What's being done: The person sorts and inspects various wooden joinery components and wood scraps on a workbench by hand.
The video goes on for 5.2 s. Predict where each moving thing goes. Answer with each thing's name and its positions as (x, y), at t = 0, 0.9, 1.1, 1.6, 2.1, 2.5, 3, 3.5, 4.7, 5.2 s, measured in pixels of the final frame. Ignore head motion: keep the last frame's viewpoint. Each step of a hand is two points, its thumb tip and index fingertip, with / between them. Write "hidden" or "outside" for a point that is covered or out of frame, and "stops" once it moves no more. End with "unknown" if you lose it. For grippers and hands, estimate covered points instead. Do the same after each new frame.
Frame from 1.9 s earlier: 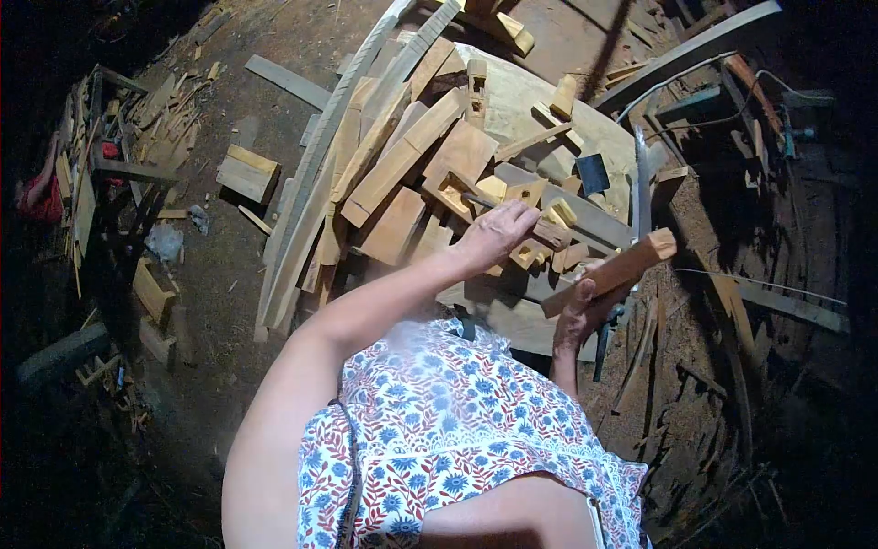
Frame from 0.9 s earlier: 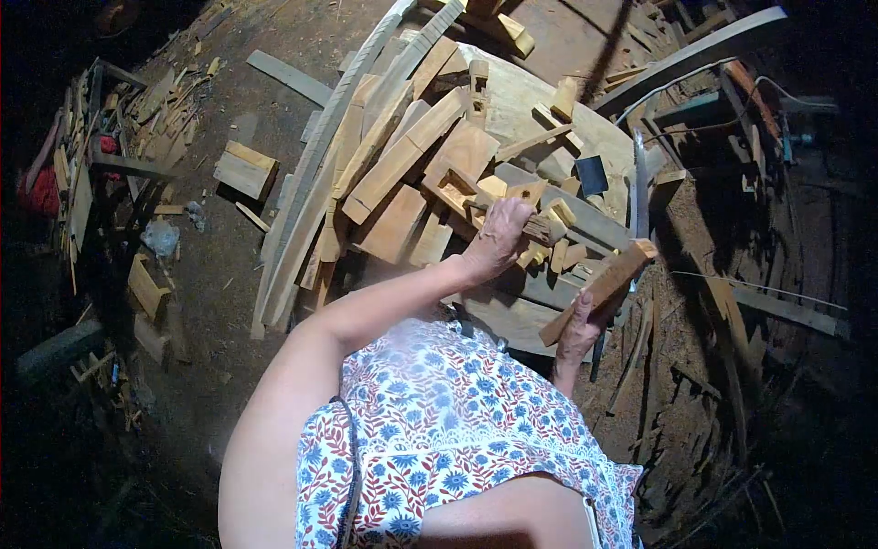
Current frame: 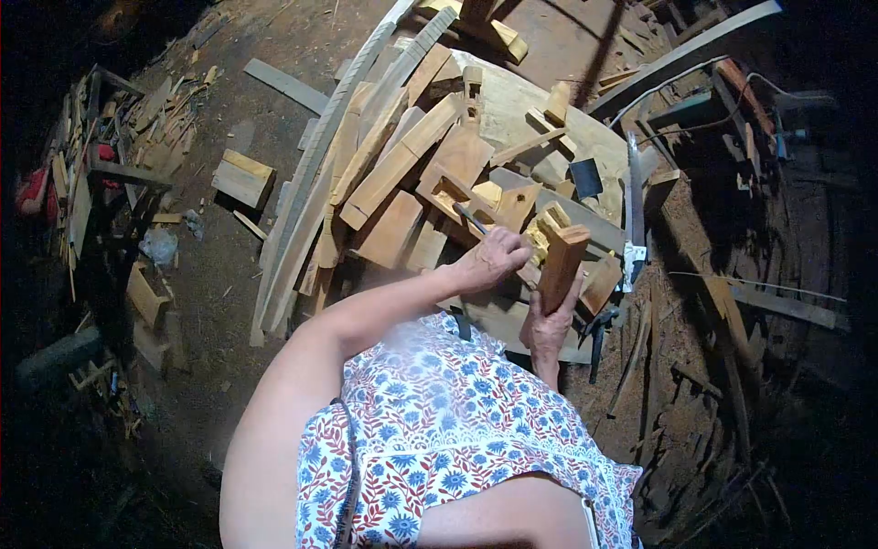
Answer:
wooden-handled chisel: (499, 246) (478, 174) (488, 196) (491, 224) (492, 243) (489, 256) (487, 255) (486, 257) (476, 264) (403, 147)
long wooden block used as a mallet: (561, 268) (581, 296) (588, 298) (545, 265) (555, 285) (530, 282) (549, 305) (563, 295) (536, 290) (566, 301)
left hand: (514, 260)/(525, 251) (500, 185)/(492, 171) (506, 211)/(500, 191) (510, 245)/(507, 223) (504, 266)/(512, 243) (498, 269)/(512, 250) (493, 264)/(503, 254) (496, 268)/(503, 260) (484, 279)/(489, 274) (424, 141)/(416, 144)
right hand: (529, 293)/(580, 270) (552, 306)/(588, 289) (554, 305)/(604, 287) (503, 295)/(564, 265) (509, 299)/(572, 277) (500, 307)/(552, 276) (499, 318)/(559, 294) (524, 316)/(577, 300) (504, 313)/(556, 290) (538, 313)/(569, 297)

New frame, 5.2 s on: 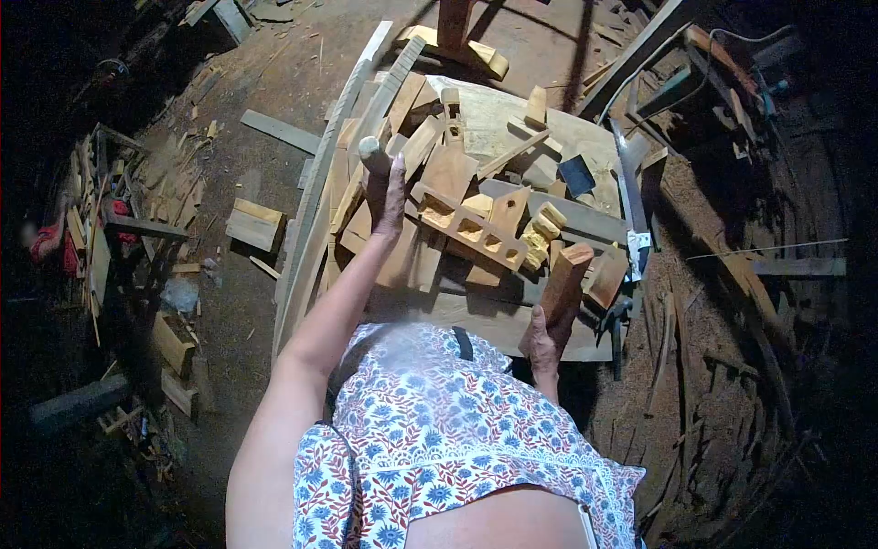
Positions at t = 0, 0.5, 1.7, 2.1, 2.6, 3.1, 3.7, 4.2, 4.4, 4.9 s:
wooden-handled chisel: (383, 167) (387, 173) (373, 179) (375, 175) (373, 179) (387, 181) (380, 194) (384, 174) (383, 172) (395, 182)
long wooden block used as a mallet: (561, 288) (510, 167) (327, 129) (353, 94) (302, 108) (338, 154) (328, 113) (367, 92) (331, 78) (358, 152)
left hand: (399, 158)/(395, 163) (404, 165)/(401, 169) (373, 166)/(385, 178) (378, 159)/(385, 161) (385, 165)/(386, 170) (388, 181)/(394, 181) (366, 167)/(376, 177) (391, 159)/(398, 160) (396, 157)/(398, 165) (400, 165)/(402, 160)
right hand: (533, 304)/(564, 285) (513, 208)/(537, 144) (340, 151)/(319, 113) (371, 128)/(355, 63) (319, 135)/(308, 95) (343, 153)/(338, 139) (343, 148)/(331, 92) (377, 128)/(375, 65) (341, 111)/(344, 53) (376, 146)/(369, 130)

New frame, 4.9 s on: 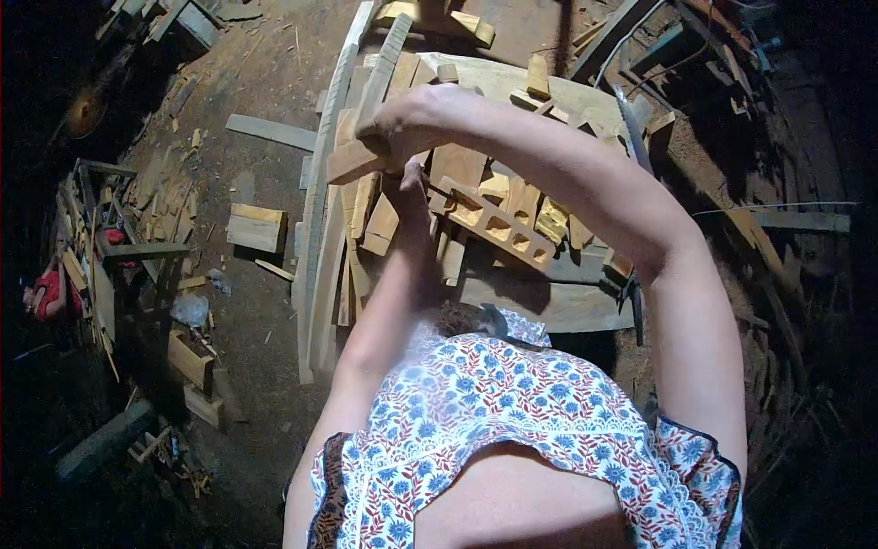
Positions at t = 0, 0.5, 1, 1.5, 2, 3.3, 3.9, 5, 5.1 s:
wooden-handled chisel: (410, 178) (393, 180) (495, 199) (530, 238) (534, 234) (421, 163) (463, 202) (486, 278) (474, 267)
long wooden block used as a mallet: (370, 155) (361, 119) (611, 204) (645, 292) (603, 288) (593, 337) (614, 291) (604, 249) (610, 250)
left hand: (414, 160)/(414, 153) (388, 156)/(403, 163) (517, 202)/(504, 192) (541, 249)/(554, 235) (546, 248)/(554, 236) (453, 166)/(442, 161) (482, 200)/(474, 192) (492, 268)/(492, 256) (490, 259)/(482, 245)
right hand: (391, 148)/(378, 129) (381, 157)/(367, 92) (594, 218)/(622, 168) (632, 301)/(648, 284) (589, 311)/(611, 298) (587, 334)/(613, 329) (597, 302)/(632, 277) (597, 276)/(625, 234) (601, 278)/(629, 236)

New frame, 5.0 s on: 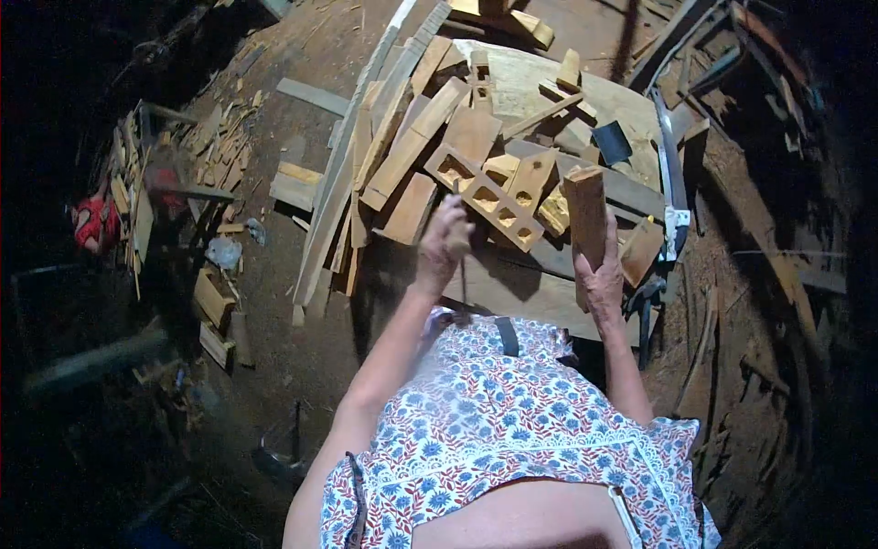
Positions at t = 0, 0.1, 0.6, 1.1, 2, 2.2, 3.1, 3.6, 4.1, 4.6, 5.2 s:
wooden-handled chisel: (457, 236) (436, 215) (455, 211) (457, 199) (463, 216) (468, 211) (452, 207) (460, 204) (467, 208) (471, 206) (445, 194)
long wooden block used as a mallet: (587, 225) (593, 227) (567, 221) (455, 242) (504, 273) (482, 250) (513, 271) (511, 274) (486, 253) (497, 251) (589, 228)
left hand: (467, 228)/(464, 213) (456, 213)/(444, 193) (470, 214)/(462, 194) (472, 223)/(472, 201) (479, 216)/(474, 197) (480, 221)/(479, 197) (467, 214)/(468, 196) (476, 206)/(476, 185) (484, 208)/(482, 187) (483, 235)/(483, 219) (466, 193)/(456, 177)
right hand: (577, 255)/(612, 211) (581, 258)/(617, 214) (544, 259)/(603, 208) (475, 278)/(470, 230) (515, 303)/(526, 251) (495, 278)/(495, 231) (522, 302)/(535, 254) (516, 306)/(533, 254) (486, 280)/(498, 228) (507, 283)/(517, 233) (573, 261)/(619, 220)

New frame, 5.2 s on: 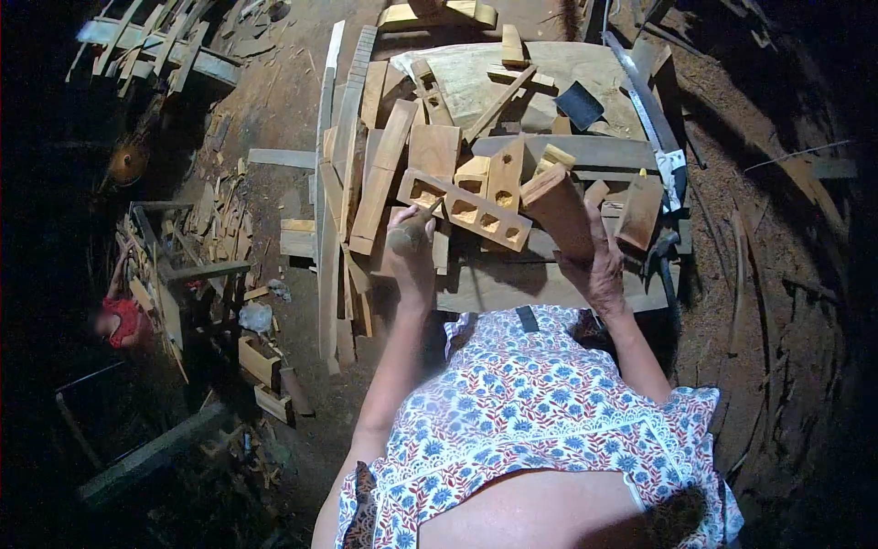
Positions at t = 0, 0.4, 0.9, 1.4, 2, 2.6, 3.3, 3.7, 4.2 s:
wooden-handled chisel: (410, 231) (428, 225) (428, 239) (435, 242) (390, 231) (423, 236) (435, 236) (401, 233) (422, 239)
long wooden block used as a mallet: (562, 220) (439, 264) (423, 293) (433, 291) (508, 295) (434, 310) (437, 273) (458, 303) (439, 299)
left hand: (430, 223)/(415, 210) (442, 228)/(427, 212) (443, 222)/(426, 208) (450, 232)/(435, 220) (411, 222)/(393, 210) (441, 236)/(429, 216) (449, 240)/(442, 219) (412, 229)/(406, 210) (441, 244)/(423, 219)
right hand: (558, 256)/(589, 203) (462, 297)/(447, 241) (455, 314)/(420, 273) (464, 312)/(436, 271) (531, 329)/(522, 273) (470, 323)/(444, 287) (463, 297)/(434, 253) (478, 327)/(455, 286) (468, 323)/(441, 280)

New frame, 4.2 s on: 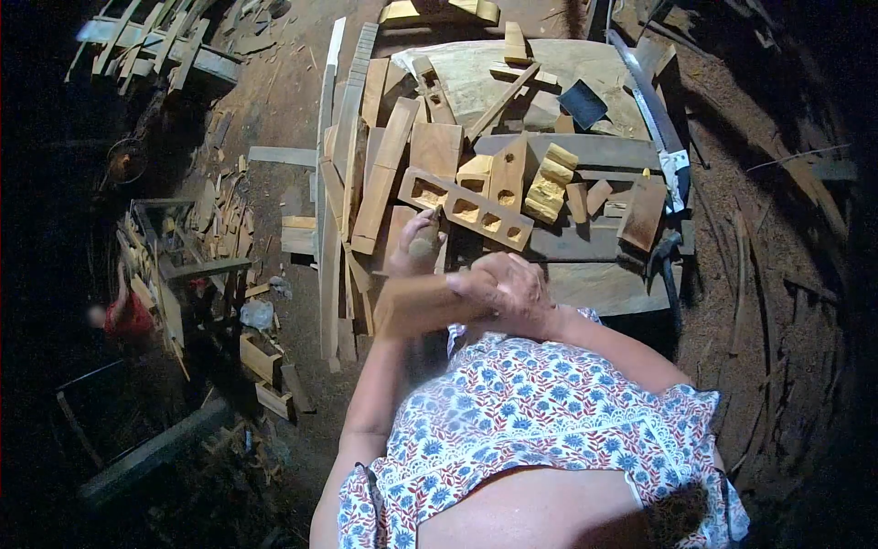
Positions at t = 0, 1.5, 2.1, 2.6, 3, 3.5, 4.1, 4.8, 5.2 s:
wooden-handled chisel: (424, 240) (389, 209) (389, 203) (366, 191) (350, 182) (351, 191) (365, 192) (395, 236) (419, 213)
long wooden block used as a mallet: (440, 302) (484, 219) (326, 200) (320, 196) (326, 174) (485, 153) (320, 178) (597, 334) (534, 247)
left hand: (443, 245)/(425, 219) (408, 207)/(393, 192) (399, 213)/(387, 202) (388, 200)/(373, 188) (354, 176)/(358, 175) (359, 185)/(361, 182) (355, 184)/(347, 174) (387, 227)/(398, 227) (438, 227)/(433, 223)
right hand: (470, 325)/(443, 284) (514, 256)/(503, 186) (367, 216)/(305, 182) (354, 211)/(308, 178) (357, 196)/(310, 142) (494, 180)/(491, 106) (346, 187)/(327, 152) (588, 342)/(611, 313) (529, 245)/(528, 236)

